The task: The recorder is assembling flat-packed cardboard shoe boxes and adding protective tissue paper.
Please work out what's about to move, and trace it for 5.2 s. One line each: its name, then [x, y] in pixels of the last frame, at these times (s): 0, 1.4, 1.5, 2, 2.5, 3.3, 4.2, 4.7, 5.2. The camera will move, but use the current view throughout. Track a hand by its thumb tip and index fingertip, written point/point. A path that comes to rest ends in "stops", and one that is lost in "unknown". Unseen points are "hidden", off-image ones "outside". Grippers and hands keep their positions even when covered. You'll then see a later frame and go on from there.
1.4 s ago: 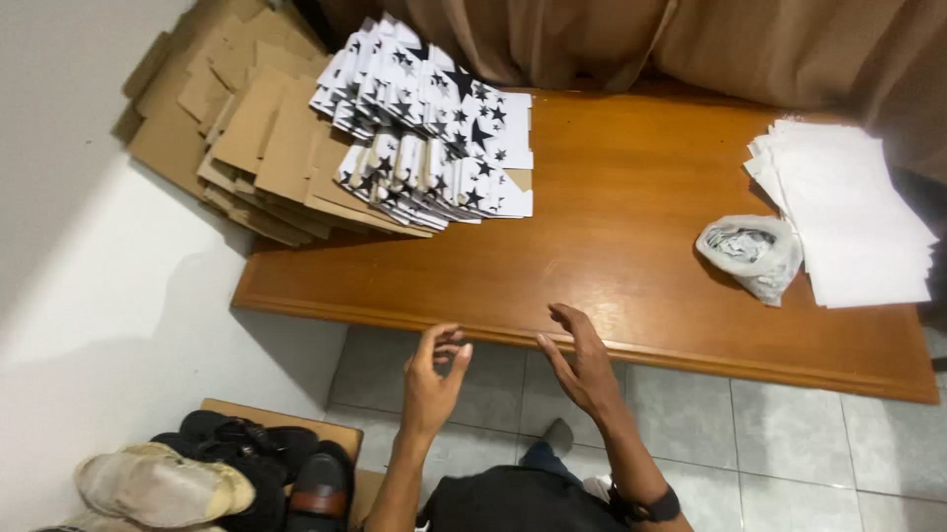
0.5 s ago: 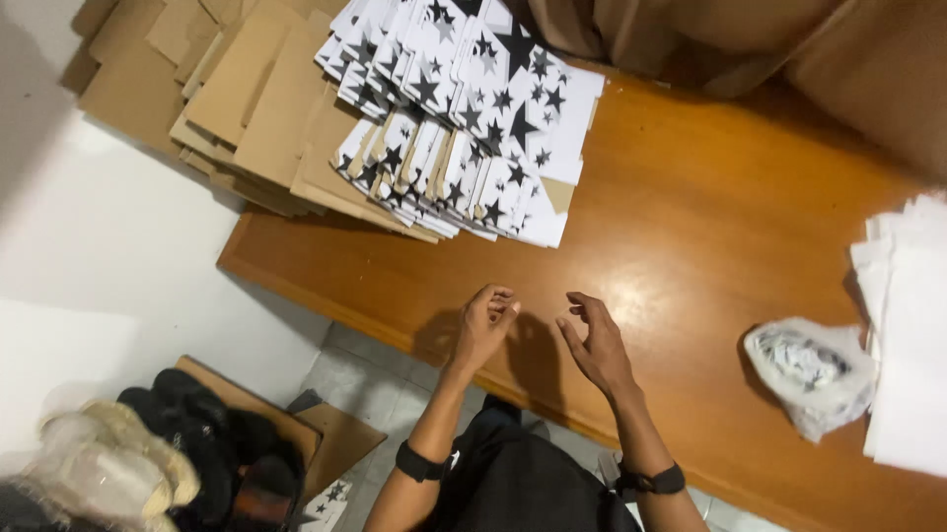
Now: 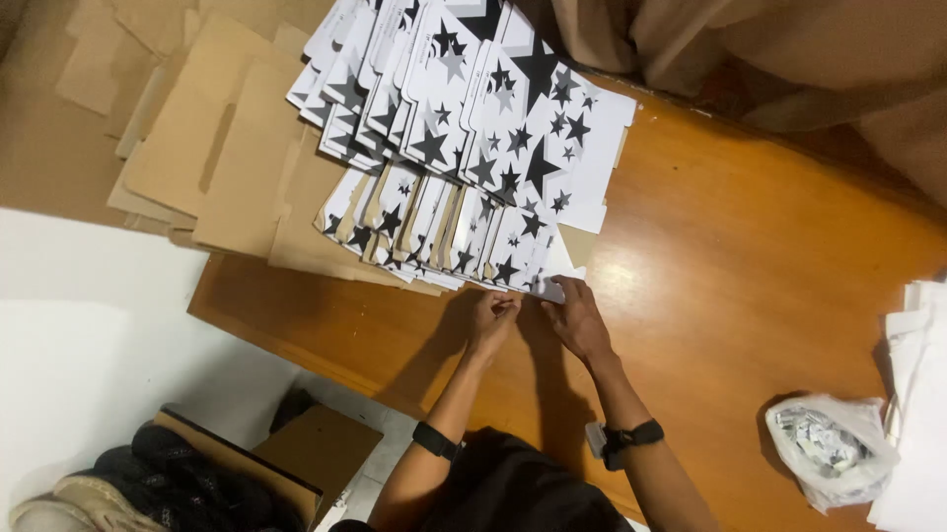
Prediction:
white shoe box with black stars: [536, 248] [671, 337] [707, 374] [799, 459] [845, 516] [798, 438] [794, 412] [779, 402] [775, 401]
left hand: [516, 304]/[513, 301] [724, 430]/[734, 406] [762, 492]/[722, 434] outside/[785, 512] outside [786, 461]/[772, 415] [781, 481]/[801, 421] [755, 475]/[781, 418] [782, 412]/[754, 350]
right hand: [544, 305]/[556, 277] [790, 475]/[803, 466] outside/[860, 525] outside outside [886, 521]/[913, 452] [830, 461]/[870, 415] [816, 462]/[867, 417] [809, 450]/[850, 407]

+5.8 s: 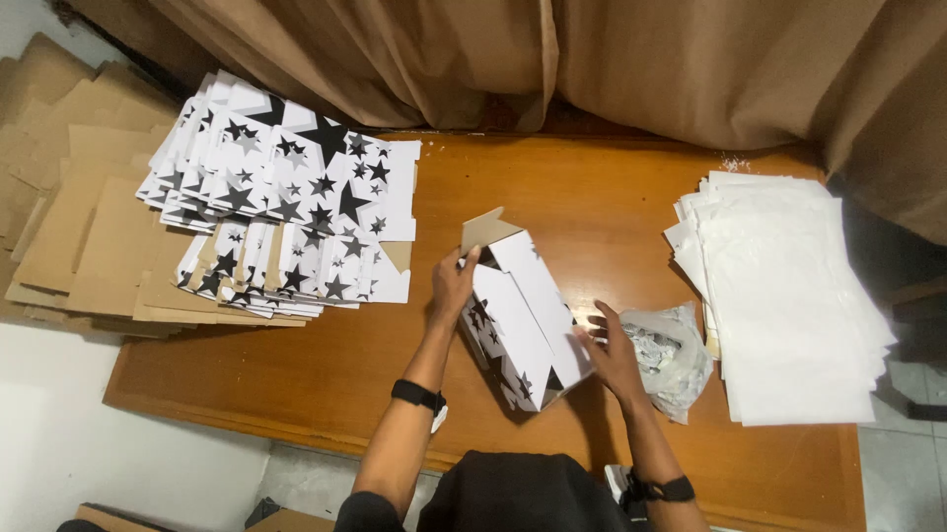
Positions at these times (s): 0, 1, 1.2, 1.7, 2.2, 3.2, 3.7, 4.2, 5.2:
white shoe box with black stars: [521, 316] [523, 345] [521, 345] [519, 351] [519, 354] [520, 360] [521, 362] [522, 362] [516, 356]
left hand: [477, 249]/[472, 249] [447, 356]/[445, 320] [446, 361]/[458, 327] [452, 365]/[466, 327] [450, 366]/[461, 334] [462, 370]/[466, 336] [473, 376]/[473, 346] [472, 374]/[470, 344] [476, 386]/[474, 354]
right hand: [579, 331]/[597, 301] [545, 352]/[578, 317] [540, 375]/[559, 331] [546, 389]/[554, 339] [548, 383]/[555, 341] [550, 407]/[551, 352] [551, 390]/[562, 351] [550, 393]/[563, 364] [551, 362]/[586, 318]

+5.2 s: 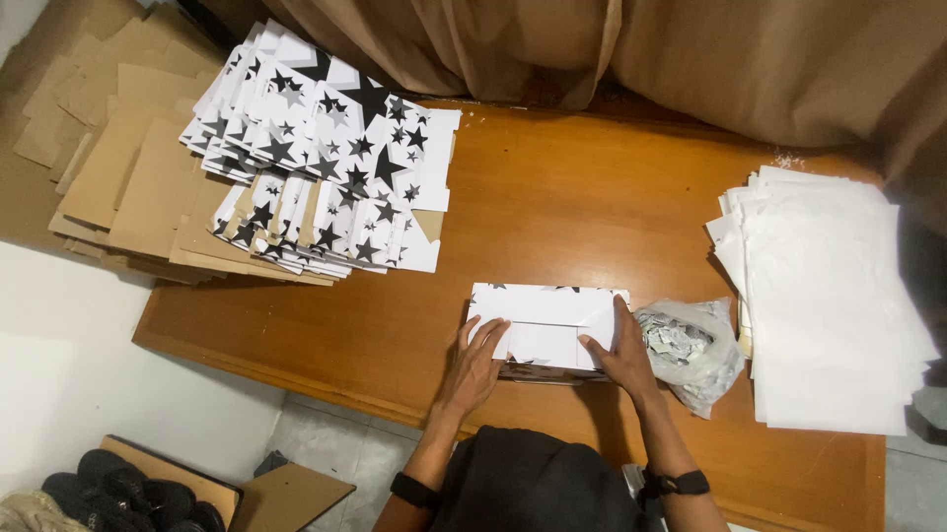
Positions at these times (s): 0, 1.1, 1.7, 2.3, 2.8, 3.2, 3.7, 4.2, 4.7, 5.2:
white shoe box with black stars: [547, 330] [548, 332] [553, 308] [564, 265] [549, 319] [545, 316] [553, 306] [549, 305] [557, 320] [552, 308]
left hand: [505, 355]/[506, 324] [502, 346]/[463, 311] [510, 322]/[461, 297] [490, 314]/[458, 297] [473, 359]/[473, 344] [455, 285]/[462, 275] [505, 349]/[520, 379] [496, 275]/[474, 247] [500, 340]/[469, 317] [497, 302]/[477, 272]
right hand: [581, 339]/[621, 298] [579, 342]/[638, 303] [589, 335]/[640, 315] [620, 325]/[671, 293] [615, 358]/[633, 342] [599, 382]/[593, 357] [618, 366]/[646, 295] [633, 340]/[606, 364] [652, 329]/[629, 328] [618, 342]/[633, 290]

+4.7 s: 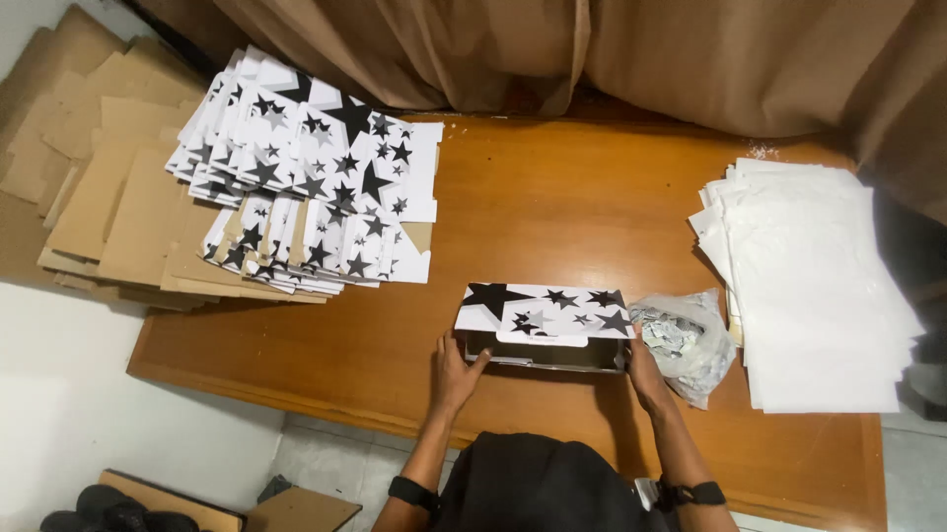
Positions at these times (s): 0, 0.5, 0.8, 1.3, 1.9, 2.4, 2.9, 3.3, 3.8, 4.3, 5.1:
white shoe box with black stars: [545, 327] [539, 315] [540, 310] [540, 305] [540, 296] stops
white tissue paper sheet: [814, 293] [814, 293] [814, 293] [814, 293] [814, 293] [814, 293] [814, 293] [814, 293] [814, 293] [820, 294] [843, 367]
left hand: [488, 351]/[457, 331] [482, 313]/[461, 285] [494, 311]/[469, 285] [492, 365]/[473, 321] [494, 359]/[476, 321] [510, 414]/[507, 381] [603, 465]/[610, 435] [734, 426]/[730, 402] [812, 397]/[796, 378] [810, 420]/[808, 387] [814, 381]/[854, 372]
right hand: [637, 327]/[616, 329] [605, 343]/[614, 290] [607, 343]/[608, 289] [585, 371]/[611, 318] [595, 368]/[619, 324] [628, 442]/[668, 401] [684, 491]/[724, 461] [805, 460]/[842, 434] [831, 410]/[847, 357] [845, 407]/[847, 384] [881, 456]/[888, 412]

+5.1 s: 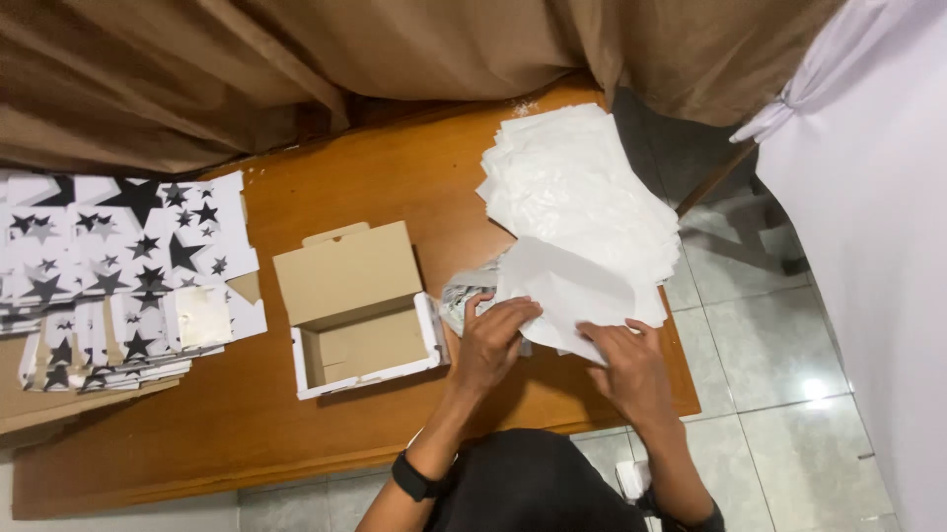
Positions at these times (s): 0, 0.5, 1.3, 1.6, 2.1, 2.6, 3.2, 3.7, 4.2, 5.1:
white tissue paper sheet: [570, 296] [407, 378] [348, 381] [361, 346] [340, 338] [347, 351] [374, 352] [371, 360] stops
left hand: [519, 325]/[537, 310] [311, 419]/[293, 371] [221, 383]/[226, 383] [264, 346]/[264, 357] [258, 337]/[249, 343] [320, 378]/[317, 349] [338, 374]/[347, 330] [354, 349]/[358, 331] [460, 317]/[457, 306] [450, 331]/[444, 328]
right hand: [585, 367]/[582, 329] [447, 395]/[431, 382] [411, 337]/[422, 341] [412, 306]/[425, 308] [391, 293]/[411, 272] [368, 368]/[348, 335] [403, 360]/[376, 322] [373, 343]/[371, 325] [476, 319]/[471, 302] [443, 330]/[446, 324]

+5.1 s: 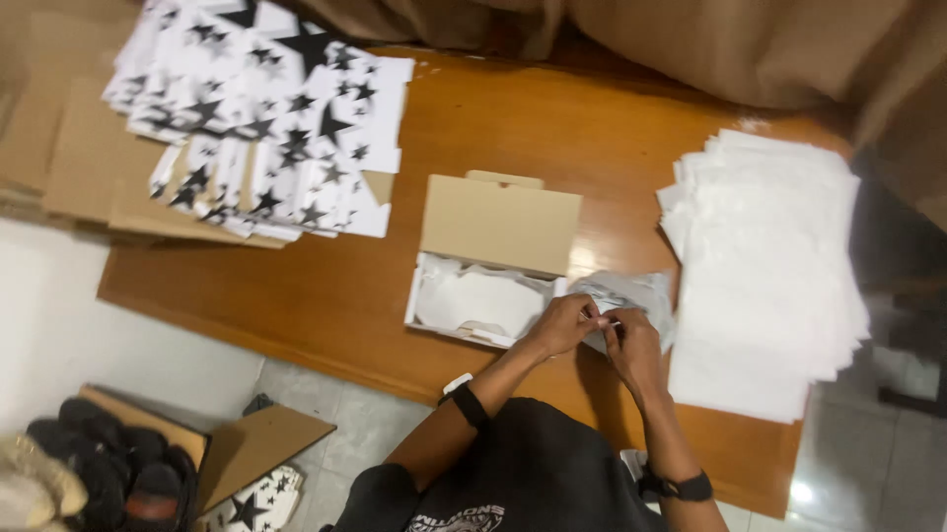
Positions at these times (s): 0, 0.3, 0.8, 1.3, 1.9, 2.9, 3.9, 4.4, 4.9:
white shoe box with black stars: [493, 263] [493, 263] [493, 263] [475, 265] [459, 308] [458, 317] [460, 310] stops
small silica gel packet: [607, 321] [528, 326] [430, 290] [455, 277] hidden hidden hidden hidden hidden
left hand: [602, 322]/[593, 315] [519, 328]/[510, 328] [423, 295]/[414, 274] [413, 222]/[405, 210] [358, 247]/[393, 249] [417, 345]/[415, 326] [437, 339]/[449, 332] [442, 340]/[453, 332] [452, 347]/[450, 333]
right hand: [603, 322]/[605, 316] [516, 330]/[519, 325] [479, 315]/[470, 294] [546, 260]/[575, 240] [594, 278]/[564, 285] [497, 365]/[526, 325] [468, 356]/[515, 330] [466, 356]/[474, 332] [464, 358]/[450, 342]

